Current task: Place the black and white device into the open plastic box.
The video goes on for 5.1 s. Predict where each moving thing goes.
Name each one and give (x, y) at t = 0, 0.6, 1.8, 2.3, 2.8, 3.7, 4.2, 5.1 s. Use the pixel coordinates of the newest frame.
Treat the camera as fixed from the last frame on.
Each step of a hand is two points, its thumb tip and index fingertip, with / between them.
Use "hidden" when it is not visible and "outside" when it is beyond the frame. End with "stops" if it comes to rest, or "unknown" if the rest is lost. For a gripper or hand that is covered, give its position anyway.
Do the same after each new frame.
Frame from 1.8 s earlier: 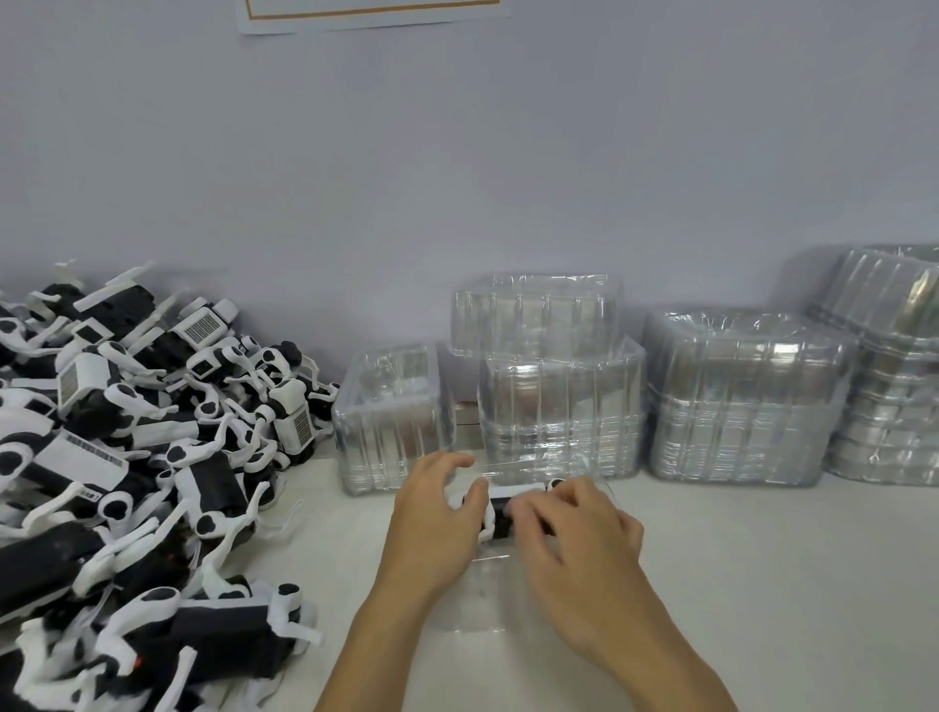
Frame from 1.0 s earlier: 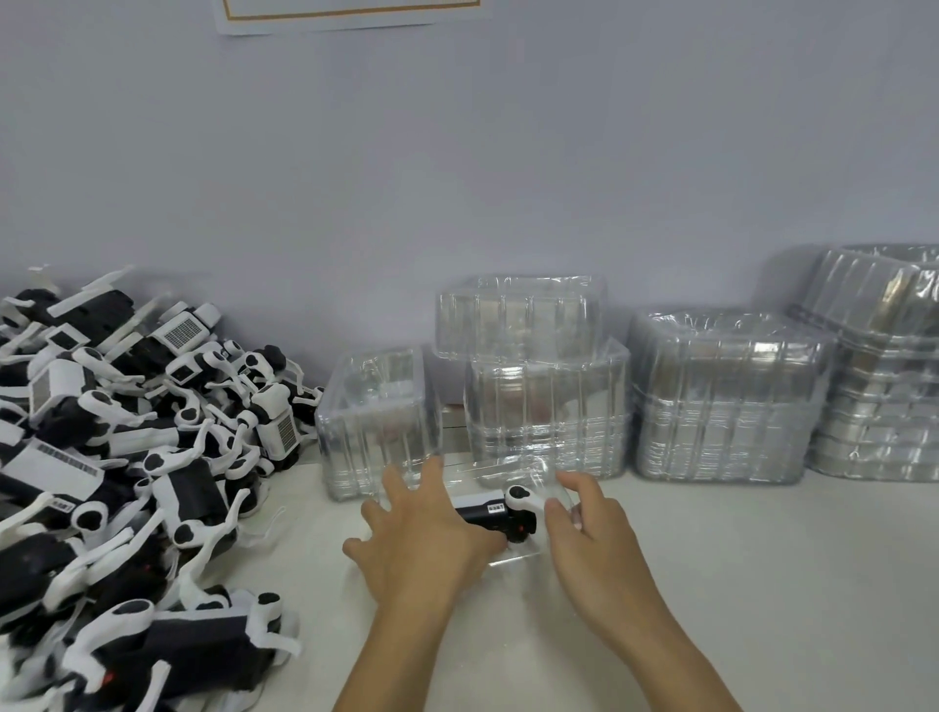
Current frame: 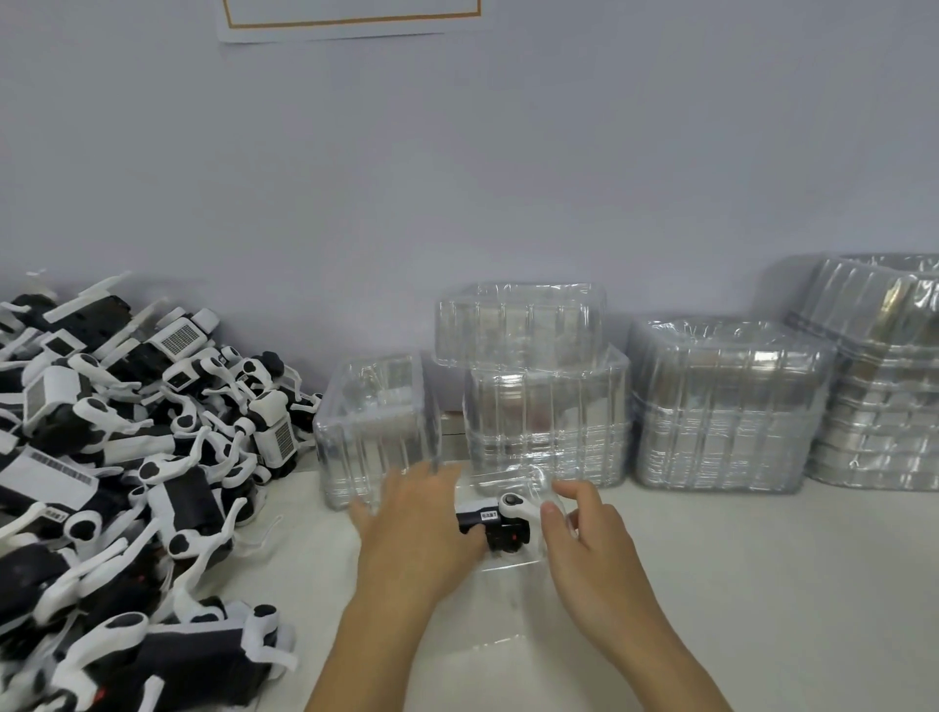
black and white robot dog toy: (487, 526) (483, 529) (436, 414) (470, 416) (474, 419) (492, 440) (513, 466) (504, 516)
clear plastic box: (487, 551) (483, 552) (428, 421) (454, 438) (456, 441) (482, 469) (510, 473) (525, 535)
left hand: (483, 515)/(464, 455) (533, 571)/(484, 520) (432, 429)/(425, 407) (406, 394)/(456, 408) (414, 397)/(460, 408) (469, 434)/(486, 428) (512, 458)/(504, 455) (543, 584)/(516, 496)
right hand: (547, 499)/(542, 483) (551, 500)/(543, 480) (579, 467)/(571, 443) (508, 483)/(509, 446) (505, 488)/(504, 458) (548, 462)/(546, 430) (553, 459)/(558, 432) (638, 450)/(626, 443)

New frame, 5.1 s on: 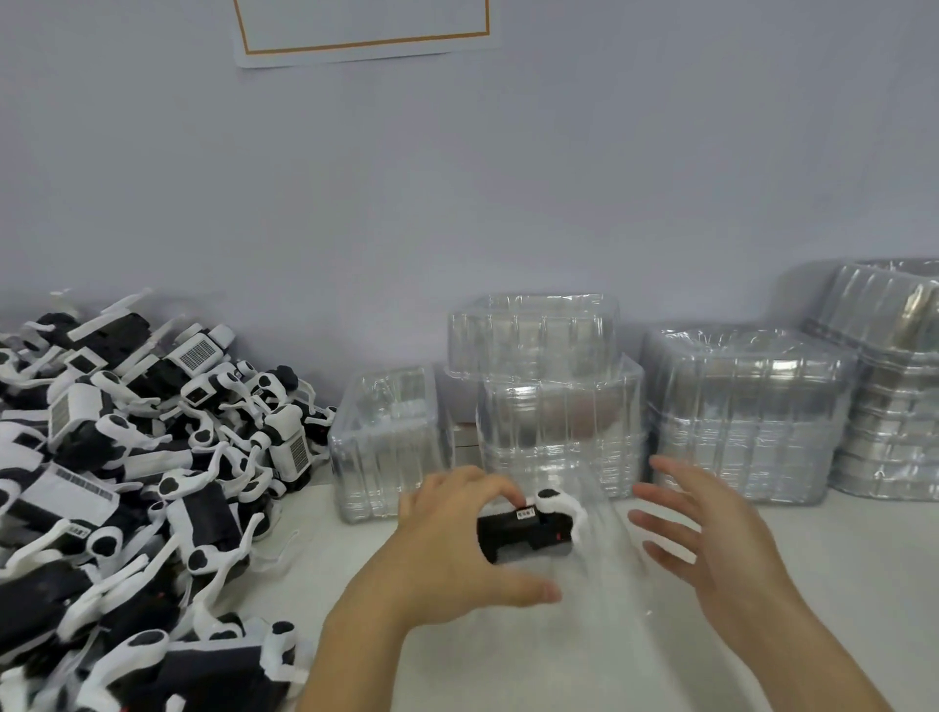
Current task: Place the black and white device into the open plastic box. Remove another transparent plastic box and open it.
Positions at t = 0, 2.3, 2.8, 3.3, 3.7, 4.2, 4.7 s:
black and white robot dog toy: (521, 531) hidden hidden (864, 614) stops
clear plastic box: (543, 551) hidden hidden (867, 590) stops
clear plastic box: (533, 335) (533, 335) (533, 335) (533, 335) (535, 338) (513, 289) (507, 403)

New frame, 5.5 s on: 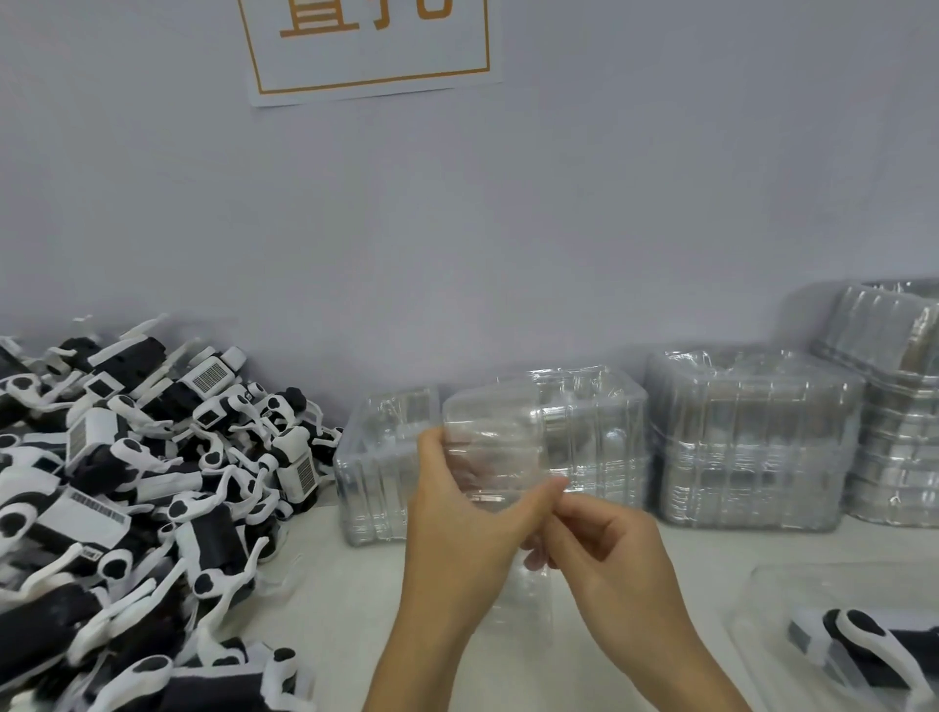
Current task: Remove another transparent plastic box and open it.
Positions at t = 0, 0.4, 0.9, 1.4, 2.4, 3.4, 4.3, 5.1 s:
clear plastic box: (496, 470) (490, 467) (432, 464) (364, 447) (366, 450) (496, 495) (485, 439) (546, 377)
clear plastic box: hidden hidden (530, 485) (599, 470) (562, 363) (570, 373) stops
left hand: (562, 488)/(492, 441) (550, 485)/(485, 441) (488, 448)/(421, 417) (376, 428)/(316, 399) (360, 443)/(301, 406) (520, 542)/(563, 501) (471, 533)/(527, 517) (527, 433)/(490, 393)
right hand: (537, 517)/(514, 523) (531, 511)/(509, 513) (574, 491)/(561, 485) (690, 484)/(671, 482) (578, 391)/(586, 418) (622, 485)/(602, 478) (578, 494)/(597, 445) (554, 508)/(562, 450)

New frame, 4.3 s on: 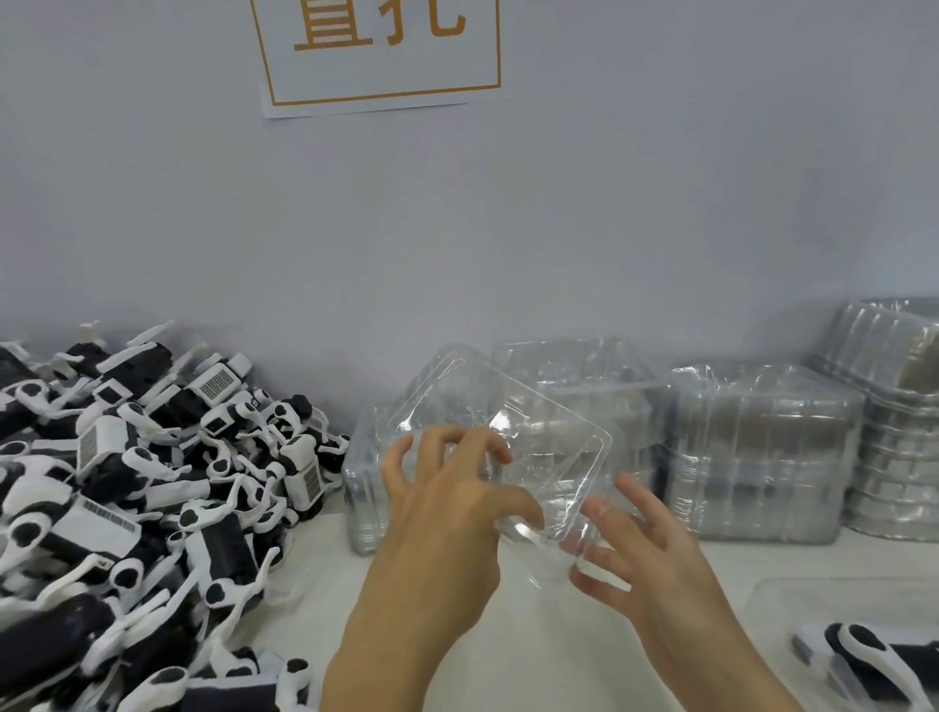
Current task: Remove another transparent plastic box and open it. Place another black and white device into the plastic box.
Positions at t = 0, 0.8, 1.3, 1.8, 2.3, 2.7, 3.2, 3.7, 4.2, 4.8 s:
clear plastic box: (496, 452) (555, 393) (516, 484) (521, 507) (513, 559) (512, 614) (518, 628) (526, 627) stops
black and white robot dog toy: hidden hidden hidden hidden hidden hidden (235, 539) (278, 453) (447, 395) (615, 456)
left hand: (482, 546)/(538, 531) (540, 450)/(503, 409) (444, 502)/(447, 427) (471, 472)/(426, 434) (447, 498)/(421, 494) (305, 539)/(262, 508) (262, 538)/(276, 526) (259, 495)/(266, 472) (403, 459)/(407, 450) (439, 498)/(465, 465)
right hand: (590, 511)/(605, 459) (566, 523)/(571, 464) (645, 518)/(656, 421) (594, 516)/(614, 453) (579, 532)/(591, 527) (585, 557)/(609, 604) (599, 556)/(618, 601) (609, 523)/(621, 518) (640, 479)/(620, 452) (588, 481)/(586, 469)

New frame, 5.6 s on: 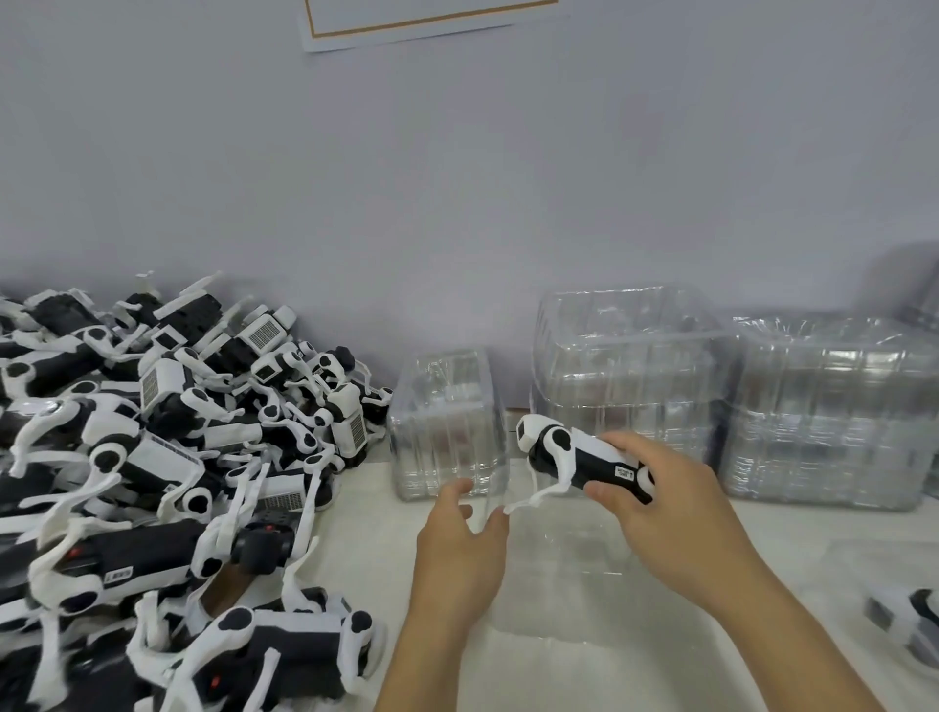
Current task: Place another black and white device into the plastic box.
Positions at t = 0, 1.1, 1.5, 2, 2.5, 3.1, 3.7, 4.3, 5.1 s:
black and white robot dog toy: (587, 460) (566, 491) (554, 508) (553, 510) (552, 511) (553, 513) (557, 515) (556, 522) (548, 522)
left hand: (503, 496)/(478, 469) (511, 506)/(505, 462) (503, 496)/(485, 462) (495, 461)/(504, 477) (489, 468)/(502, 484) (490, 469)/(501, 483) (499, 496)/(502, 478) (489, 518)/(501, 482) (505, 499)/(500, 474)
right hand: (585, 484)/(585, 457) (584, 501)/(570, 479) (571, 518)/(552, 493) (557, 515)/(538, 485) (558, 514)/(539, 485) (566, 517)/(548, 505) (561, 514)/(541, 493) (556, 514)/(540, 476) (515, 525)/(511, 525)

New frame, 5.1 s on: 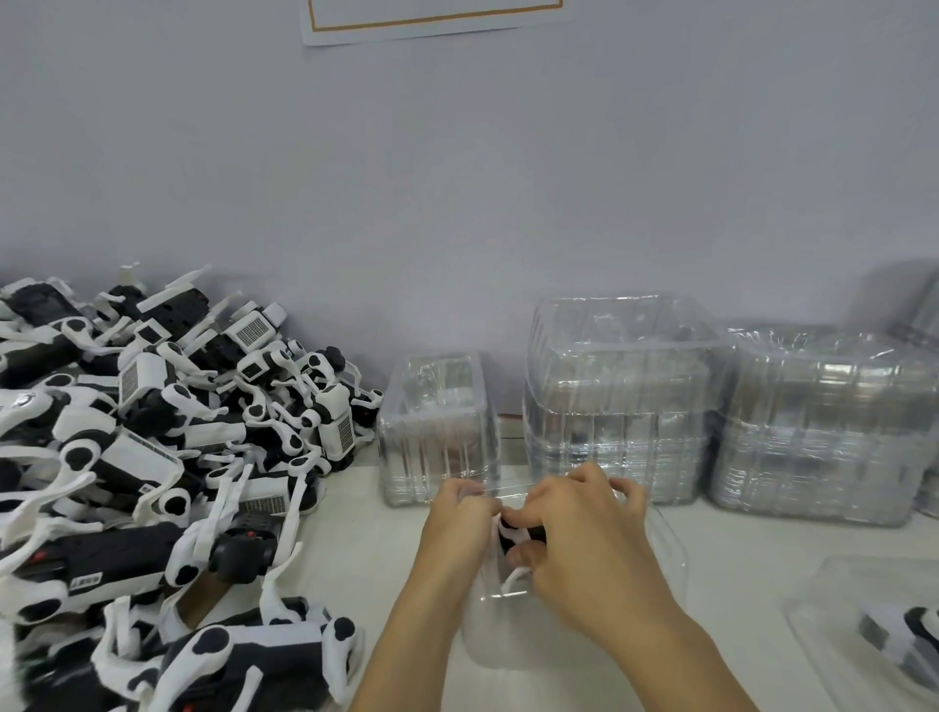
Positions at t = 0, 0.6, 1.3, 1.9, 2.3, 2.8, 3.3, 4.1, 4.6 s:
black and white robot dog toy: (540, 531) (550, 533) (568, 529) stops
left hand: (496, 507)/(491, 481) (507, 502)/(491, 463) (503, 501)/(489, 472) (507, 502)/(489, 473) (510, 500)/(492, 477) (513, 497)/(501, 475) (512, 492)/(500, 474) (536, 495)/(506, 470) (534, 483)/(506, 458)
right hand: (506, 534)/(501, 534) (518, 520)/(491, 494) (609, 508)/(627, 536) (611, 506)/(615, 496) (608, 511)/(604, 510) (615, 512)/(615, 503) (605, 500)/(600, 473) (593, 510)/(558, 499) (601, 490)/(601, 457)

